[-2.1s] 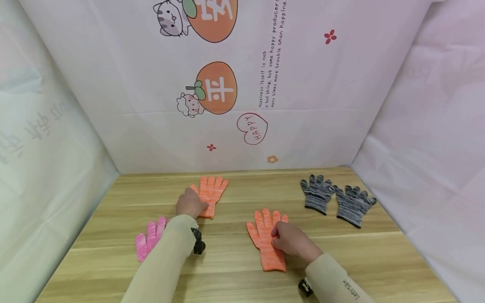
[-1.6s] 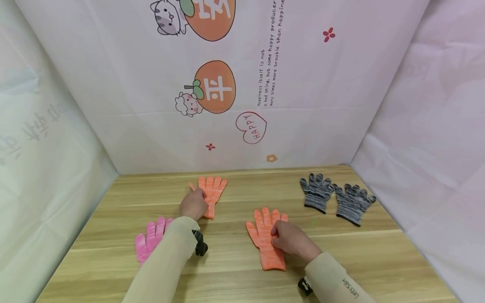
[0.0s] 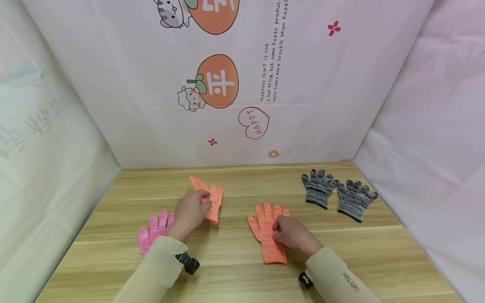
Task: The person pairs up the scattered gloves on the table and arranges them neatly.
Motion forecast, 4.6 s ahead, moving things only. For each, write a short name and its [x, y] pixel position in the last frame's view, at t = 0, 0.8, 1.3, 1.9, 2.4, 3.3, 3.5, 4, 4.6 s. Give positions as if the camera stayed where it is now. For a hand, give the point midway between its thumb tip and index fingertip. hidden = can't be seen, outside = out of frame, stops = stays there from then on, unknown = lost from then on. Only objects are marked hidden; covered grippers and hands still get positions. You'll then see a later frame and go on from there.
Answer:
orange knit glove: [211, 201] [217, 215] [220, 224] [225, 232] [226, 235] [228, 236] stops
left hand: [215, 197] [223, 211] [224, 222] [229, 236] [229, 243] [233, 247] [233, 247] [232, 249] [230, 252]

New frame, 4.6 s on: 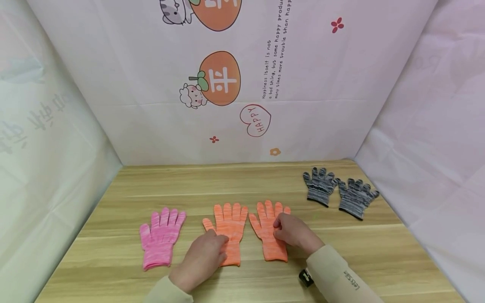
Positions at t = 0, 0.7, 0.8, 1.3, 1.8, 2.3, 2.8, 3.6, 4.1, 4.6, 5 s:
right hand: [281, 231] [281, 231] [281, 231] [281, 231] [281, 231] [282, 227] [291, 230] [288, 232] stops

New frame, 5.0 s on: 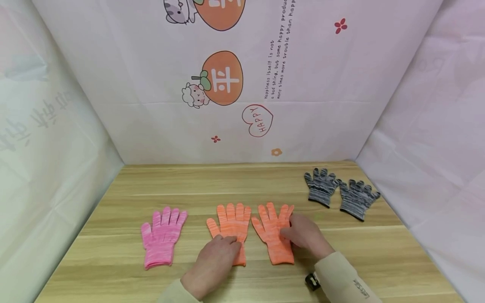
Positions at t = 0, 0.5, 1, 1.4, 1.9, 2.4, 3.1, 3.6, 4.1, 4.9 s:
orange knit glove: [275, 233] [275, 233] [272, 229] [263, 227] [249, 227] [238, 227] [230, 226] [229, 228] [230, 232] [232, 235]
left hand: [240, 253] [241, 251] [242, 249] [242, 246] [240, 243] [233, 235] [226, 231] [223, 231] [223, 236] [233, 255]
right hand: [293, 235] [292, 230] [288, 226] [280, 224] [265, 224] [255, 223] [245, 222] [243, 223] [245, 230] [249, 230]

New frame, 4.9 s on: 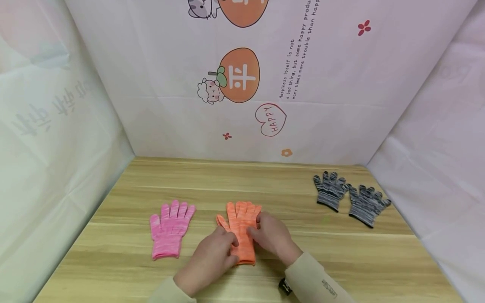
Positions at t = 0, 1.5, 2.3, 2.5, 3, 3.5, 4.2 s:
left hand: [241, 253] [243, 261] [228, 222] [227, 220] [226, 222] [230, 220] [232, 232]
right hand: [258, 229] [252, 259] stops

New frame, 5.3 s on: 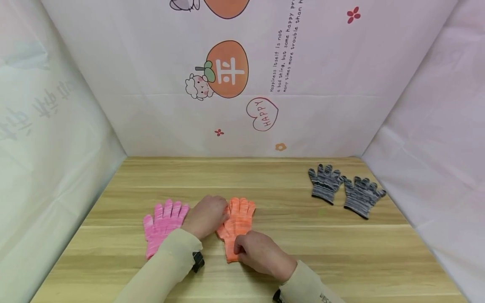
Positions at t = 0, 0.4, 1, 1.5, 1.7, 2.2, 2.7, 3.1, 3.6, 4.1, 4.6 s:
left hand: [231, 214] [230, 214] [237, 202] [240, 201] [239, 198] [239, 197] [238, 197] [239, 199] [240, 204] [238, 208] [238, 213]

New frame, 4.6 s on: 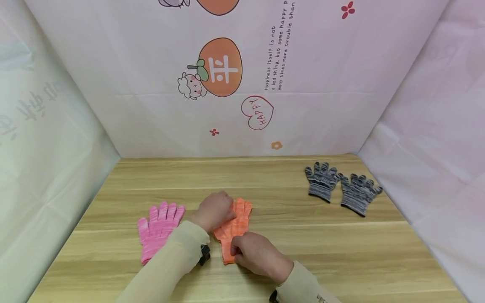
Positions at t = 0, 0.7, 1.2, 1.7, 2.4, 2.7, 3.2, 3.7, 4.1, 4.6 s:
left hand: [235, 214] [233, 223] [238, 248] [239, 250] stops
right hand: [240, 257] [239, 258] [241, 257] [246, 249] [249, 202] stops

